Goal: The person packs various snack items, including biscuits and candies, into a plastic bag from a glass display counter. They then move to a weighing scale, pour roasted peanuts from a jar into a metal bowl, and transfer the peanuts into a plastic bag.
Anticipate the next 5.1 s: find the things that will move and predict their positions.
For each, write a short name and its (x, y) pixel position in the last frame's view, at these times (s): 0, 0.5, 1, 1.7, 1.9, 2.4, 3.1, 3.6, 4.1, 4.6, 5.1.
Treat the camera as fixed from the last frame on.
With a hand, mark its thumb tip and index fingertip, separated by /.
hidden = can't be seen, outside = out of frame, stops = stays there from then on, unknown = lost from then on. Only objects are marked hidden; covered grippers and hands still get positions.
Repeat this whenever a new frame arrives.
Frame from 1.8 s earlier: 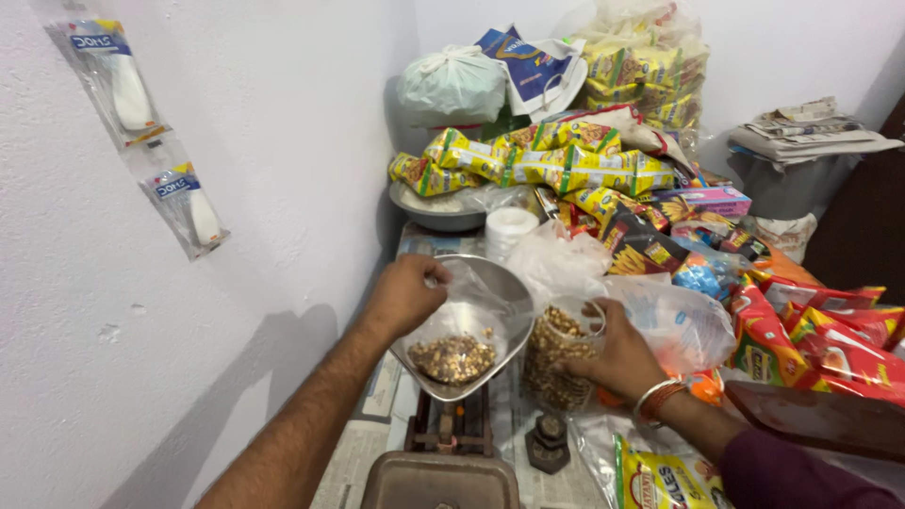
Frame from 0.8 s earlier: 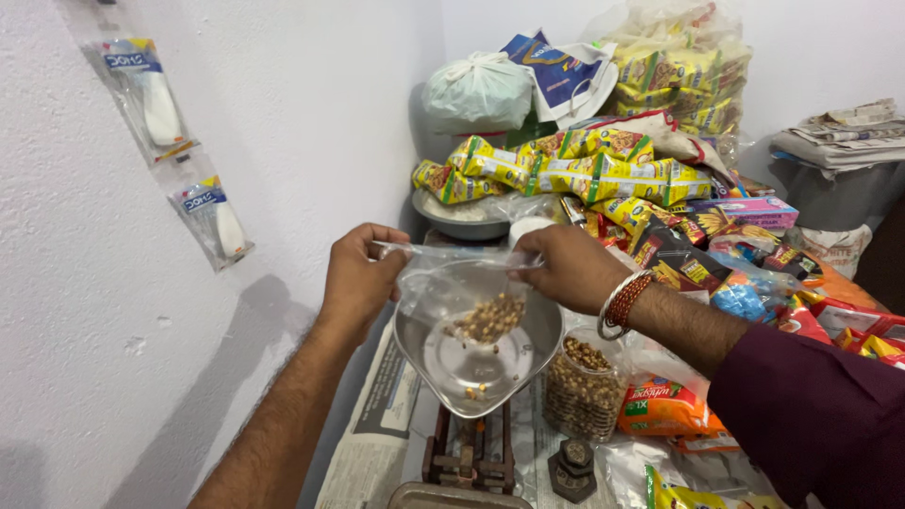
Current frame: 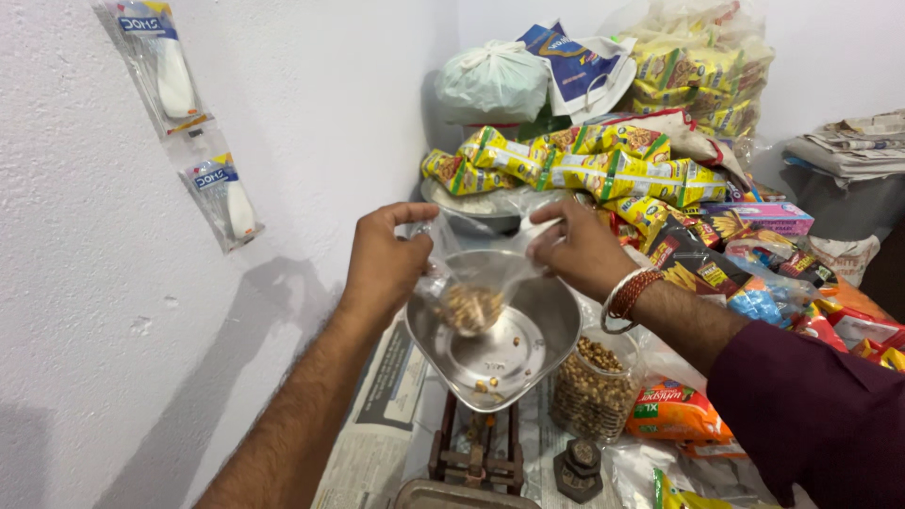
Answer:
small clear plastic bag of roasted peanuts: (471, 288) (439, 290) (441, 310) (446, 319) (447, 319) (450, 322) (445, 317) (446, 317) (444, 318) (451, 315) (452, 314)
left hand: (425, 243)/(435, 215) (399, 232)/(406, 202) (412, 257)/(421, 230) (415, 271)/(422, 245) (415, 274)/(422, 247) (423, 281)/(428, 251) (404, 273)/(405, 245) (402, 278)/(403, 248) (416, 274)/(419, 242) (428, 265)/(429, 236) (434, 258)/(435, 231)
right hand: (533, 251)/(536, 226) (499, 359)/(499, 347) (495, 404)/(490, 401) (517, 404)/(520, 399) (526, 393)/(521, 395) (528, 383)/(517, 385) (486, 293)/(486, 297) (509, 388)/(504, 381) (497, 379)/(492, 375) (506, 379)/(499, 369) (504, 383)/(500, 375)

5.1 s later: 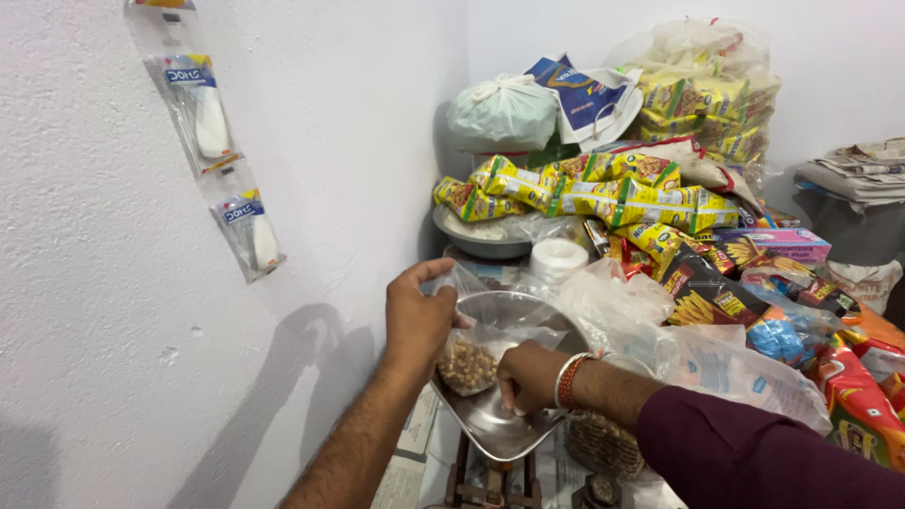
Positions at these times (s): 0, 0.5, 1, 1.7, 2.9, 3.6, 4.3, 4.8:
small clear plastic bag of roasted peanuts: (468, 345) (472, 341) (534, 324) (526, 355) (519, 368) (515, 366) (492, 377) (486, 357)
left hand: (450, 289)/(451, 262) (468, 286)/(474, 259) (456, 329)/(441, 309) (474, 360)/(466, 356) (474, 323)/(457, 325) (429, 321)/(432, 322) (483, 256)/(492, 277) (493, 263)/(489, 284)
right hand: (519, 415)/(516, 407) (491, 309)/(492, 306) (577, 305)/(589, 271) (554, 302)/(570, 285) (585, 303)/(553, 293) (594, 296)/(572, 283) (525, 313)/(491, 314) (502, 248)/(489, 245)

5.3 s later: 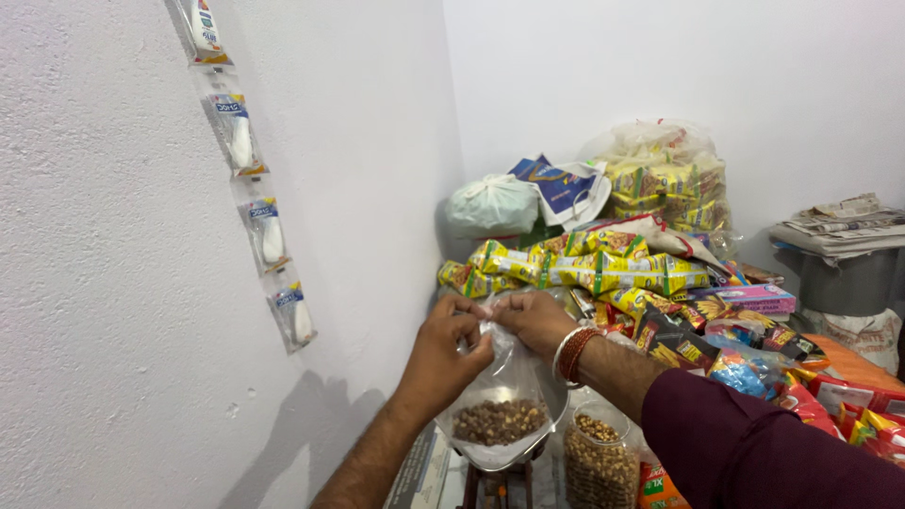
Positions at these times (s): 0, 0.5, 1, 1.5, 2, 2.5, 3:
small clear plastic bag of roasted peanuts: (496, 393) (479, 382) (485, 386) (491, 388) (487, 382) (502, 400) (518, 408)
left hand: (489, 339)/(473, 349) (470, 325)/(454, 333) (471, 319)/(458, 337) (469, 319)/(459, 331) (448, 322)/(432, 340) (504, 342)/(480, 357) (508, 325)/(496, 353)
right hand: (490, 312)/(490, 324) (488, 335)/(473, 299) (490, 332)/(486, 326) (491, 347)/(487, 326) (515, 321)/(523, 337) (509, 315)/(508, 323) (603, 458)/(620, 445)

